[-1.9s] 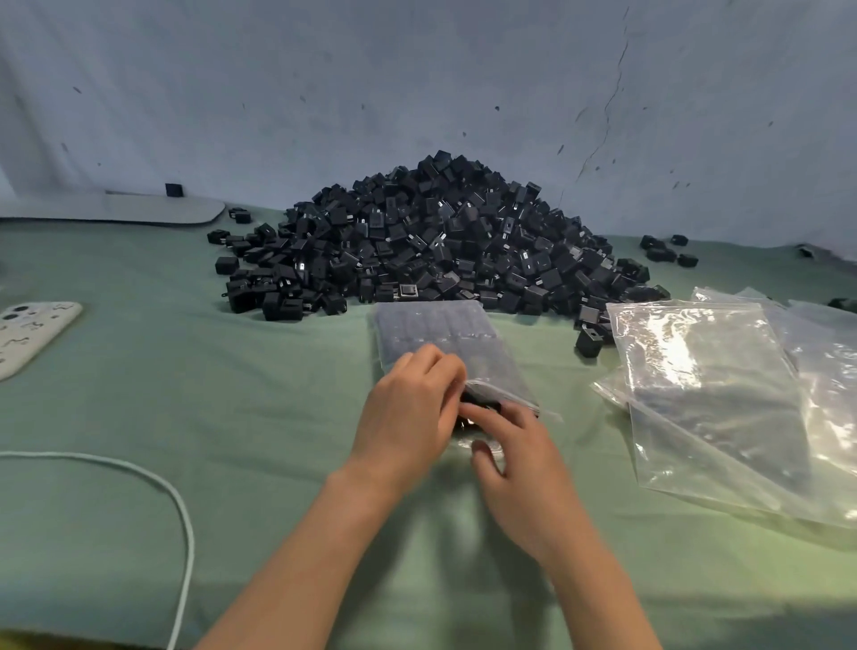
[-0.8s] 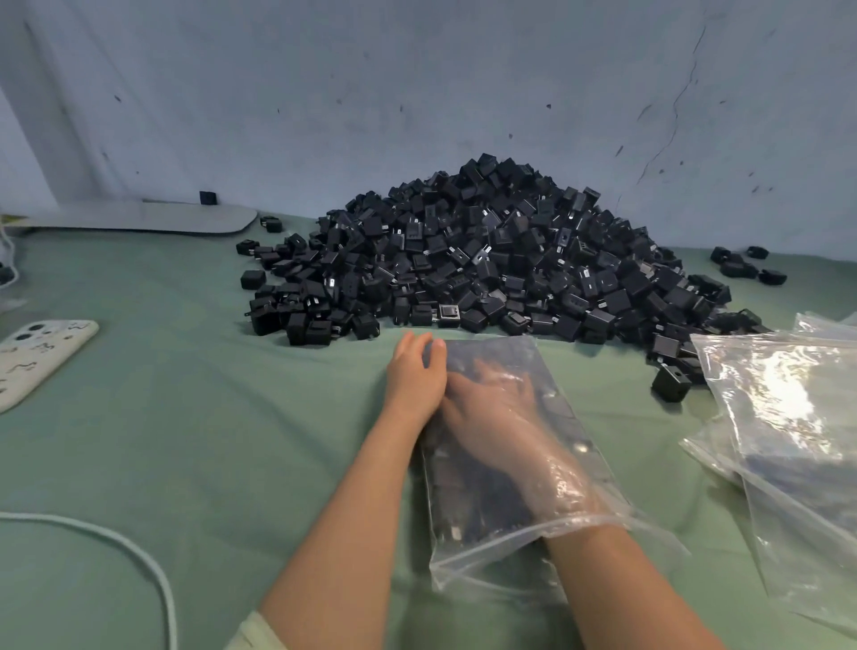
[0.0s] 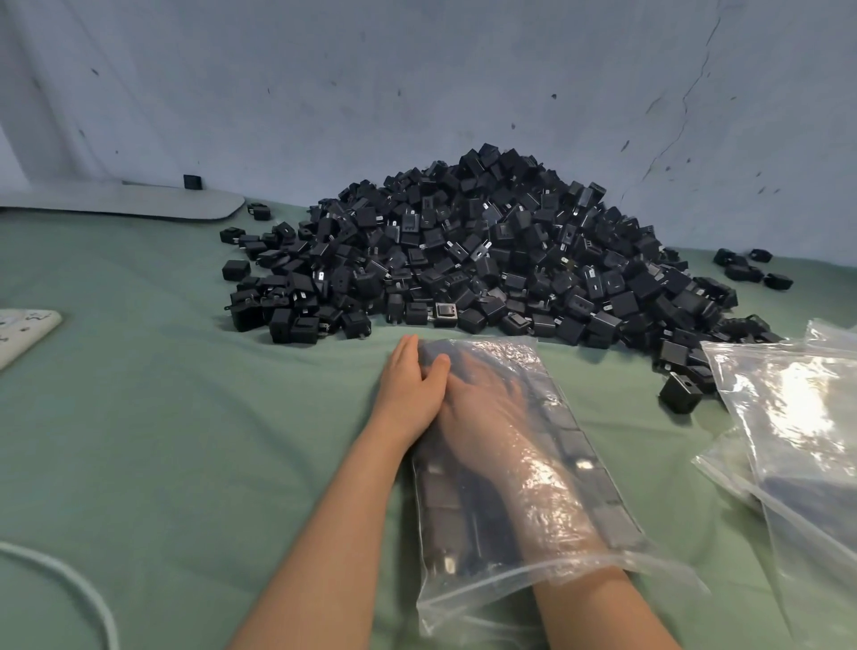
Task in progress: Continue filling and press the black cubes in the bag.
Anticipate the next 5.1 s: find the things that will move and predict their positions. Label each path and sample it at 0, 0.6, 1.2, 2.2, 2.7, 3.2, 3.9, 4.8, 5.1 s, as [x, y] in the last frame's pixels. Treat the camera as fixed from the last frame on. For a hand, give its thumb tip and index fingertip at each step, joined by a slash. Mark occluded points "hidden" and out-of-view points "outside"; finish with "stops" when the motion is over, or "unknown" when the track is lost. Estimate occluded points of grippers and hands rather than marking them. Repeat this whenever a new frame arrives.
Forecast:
left hand: [441, 354]/[413, 331] [439, 355]/[407, 335] [439, 359]/[408, 352] [439, 361]/[405, 341] [437, 360]/[410, 347] [441, 359]/[411, 333] [440, 353]/[413, 321] [441, 354]/[409, 333] [441, 357]/[409, 336]
right hand: [440, 390]/[423, 360] [438, 397]/[418, 353] [440, 405]/[418, 353] [437, 404]/[422, 357] stops

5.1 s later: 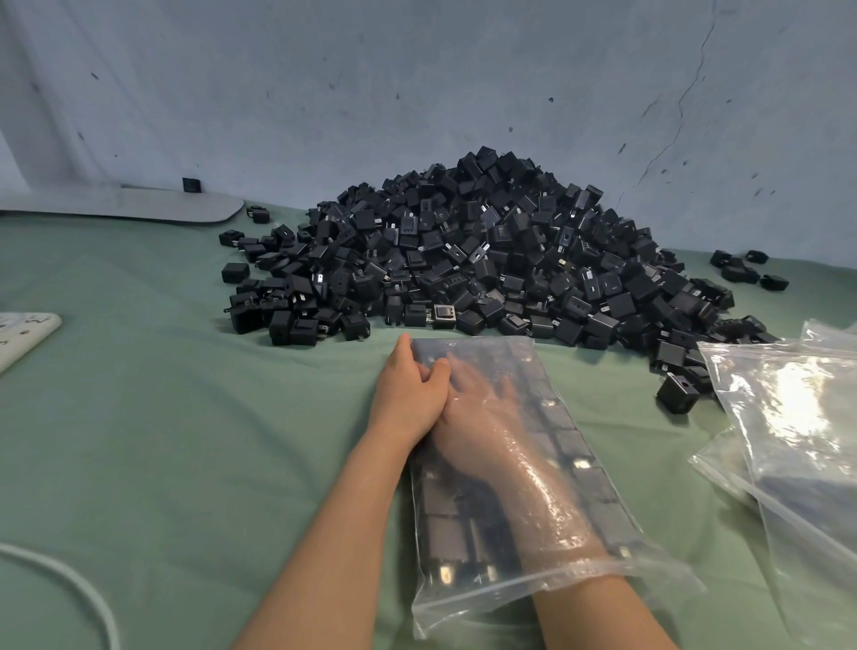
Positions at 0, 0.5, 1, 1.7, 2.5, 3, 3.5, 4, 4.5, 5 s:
left hand: [440, 358]/[408, 337] [439, 356]/[433, 331] [438, 357]/[420, 347] [440, 358]/[414, 325] [439, 361]/[411, 343] [442, 362]/[414, 347] [444, 361]/[426, 330] [442, 359]/[439, 332] [426, 336]/[448, 339] [383, 334]/[410, 350]
right hand: [430, 402]/[430, 357] [426, 407]/[414, 350] [429, 401]/[409, 359] [430, 406]/[407, 357] [427, 397]/[417, 358] [428, 396]/[415, 354] [428, 406]/[431, 366] [433, 404]/[433, 357] [432, 403]/[455, 366] [443, 410]/[468, 376]

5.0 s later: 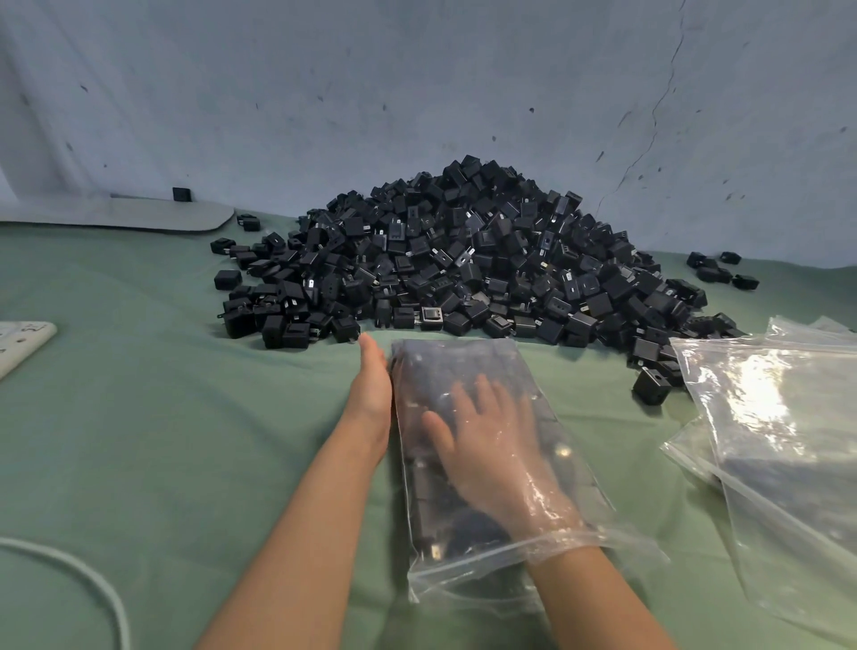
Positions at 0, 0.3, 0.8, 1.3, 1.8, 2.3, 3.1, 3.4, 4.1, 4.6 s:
clear zip bag of black cubes: [490, 464] [489, 463] [490, 464] [489, 460] [491, 465] [489, 464] [493, 465] [511, 470] [493, 472] [493, 472]
black charger cube: [651, 386] [651, 386] [651, 386] [651, 386] [651, 386] [651, 386] [651, 386] [659, 381] [517, 338] [479, 424]
left hand: [372, 335]/[399, 351] [382, 355]/[435, 378] [385, 365]/[435, 384] [389, 377]/[444, 392] [387, 386]/[431, 406] [395, 388]/[416, 392] [448, 382]/[412, 352] [498, 368]/[484, 344] [497, 341]/[501, 338] [478, 397]/[495, 397]
right hand: [430, 406]/[454, 374] [426, 438]/[450, 399] [440, 435]/[457, 400] [429, 461]/[449, 413] [430, 522]/[451, 443] [426, 520]/[434, 453] [579, 424]/[561, 443] [617, 396]/[620, 361] [532, 345]/[511, 320] [489, 472]/[446, 473]

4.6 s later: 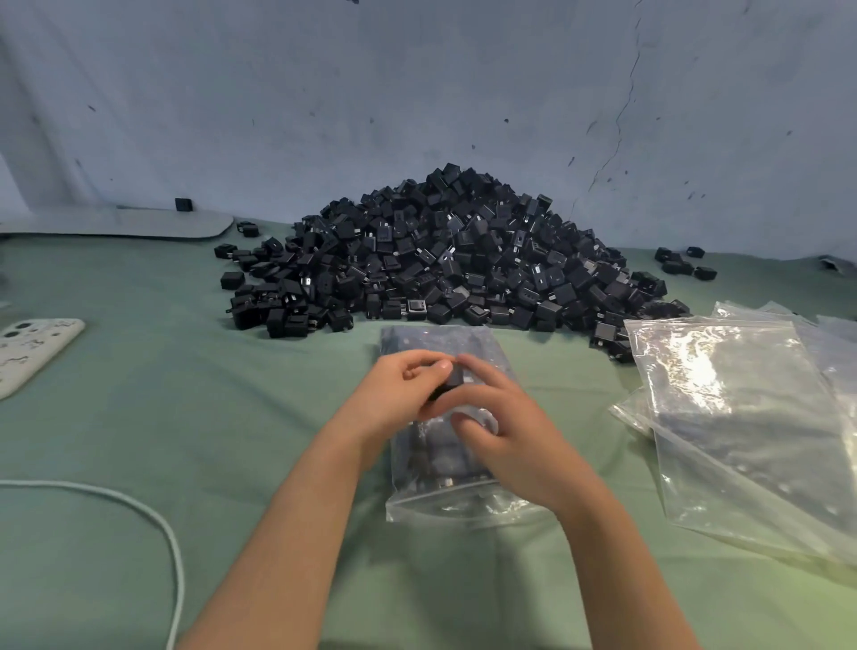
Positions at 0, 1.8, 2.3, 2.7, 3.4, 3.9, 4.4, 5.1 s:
left hand: [448, 363]/[462, 362] [428, 316]/[433, 311] [404, 342]/[401, 326] [409, 343]/[406, 329] [426, 338]/[426, 327] [429, 341]/[437, 339] [429, 339]/[434, 334] [384, 325]/[401, 334]
right hand: [455, 418]/[419, 417] [413, 365]/[409, 356] [414, 364]/[412, 347] [416, 365]/[414, 347] [420, 383]/[424, 336] [420, 386]/[424, 336] [421, 381]/[424, 333] [406, 367]/[405, 341]

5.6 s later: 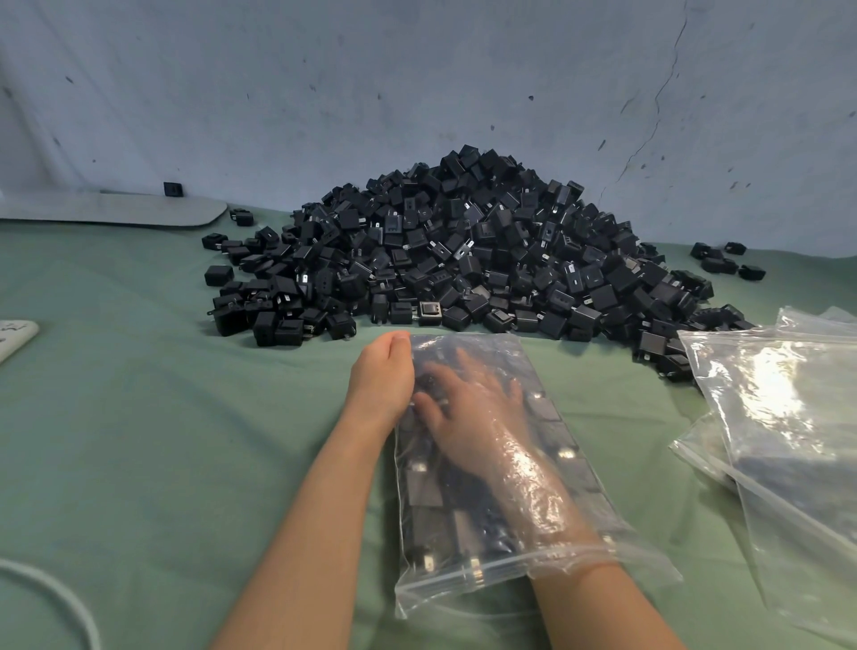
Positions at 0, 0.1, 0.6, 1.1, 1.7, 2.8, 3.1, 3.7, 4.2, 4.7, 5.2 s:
clear zip bag of black cubes: [489, 461] [488, 461] [487, 462] [488, 463] [487, 462] [490, 463] [493, 460] [474, 470] [477, 471] [455, 450] [455, 450]
black charger cube with pale-edged face: [430, 312] [430, 312] [430, 312] [430, 312] [430, 312] [430, 312] [430, 312] [430, 312] [430, 312] [417, 309] [412, 279]
black charger cube: [400, 312] [400, 312] [400, 312] [400, 312] [400, 312] [400, 312] [400, 312] [400, 312] [400, 312] [381, 308] [374, 301]
left hand: [397, 333]/[419, 344] [397, 334]/[420, 336] [396, 339]/[417, 349] [386, 342]/[408, 350] [387, 339]/[408, 355] [437, 336]/[442, 338] [441, 337]/[445, 337] [395, 356]/[391, 333] [397, 353]/[395, 333] [380, 305]/[384, 290] [369, 294]/[379, 286]
right hand: [415, 390]/[411, 363] [415, 390]/[412, 360] [412, 386]/[422, 357] [414, 387]/[424, 353] [414, 389]/[424, 357] [427, 391]/[426, 357] [431, 525]/[454, 451] [467, 347]/[452, 333] [457, 353]/[443, 335] [420, 314]/[418, 298] [401, 290]/[416, 278]

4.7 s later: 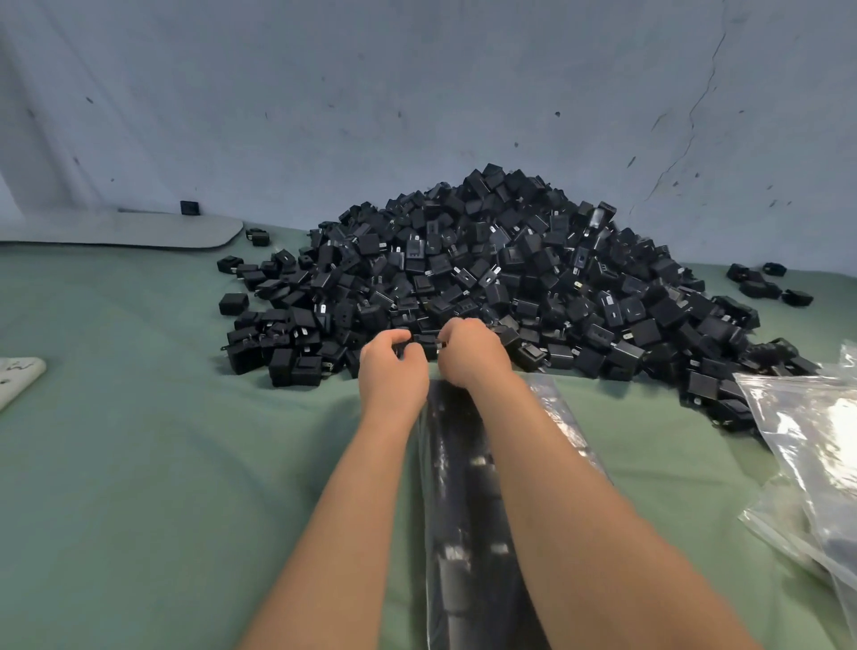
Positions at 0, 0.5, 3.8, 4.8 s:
clear zip bag of black cubes: [489, 516] [489, 516] [529, 524] [522, 519]
black charger cube with pale-edged face: [443, 346] [440, 317] hidden hidden
left hand: [405, 347]/[409, 328] [393, 335]/[404, 325] [503, 400]/[480, 376] [495, 406]/[483, 385]
right hand: [446, 351]/[443, 332] [427, 328]/[443, 315] [483, 483]/[478, 442] [468, 471]/[488, 402]

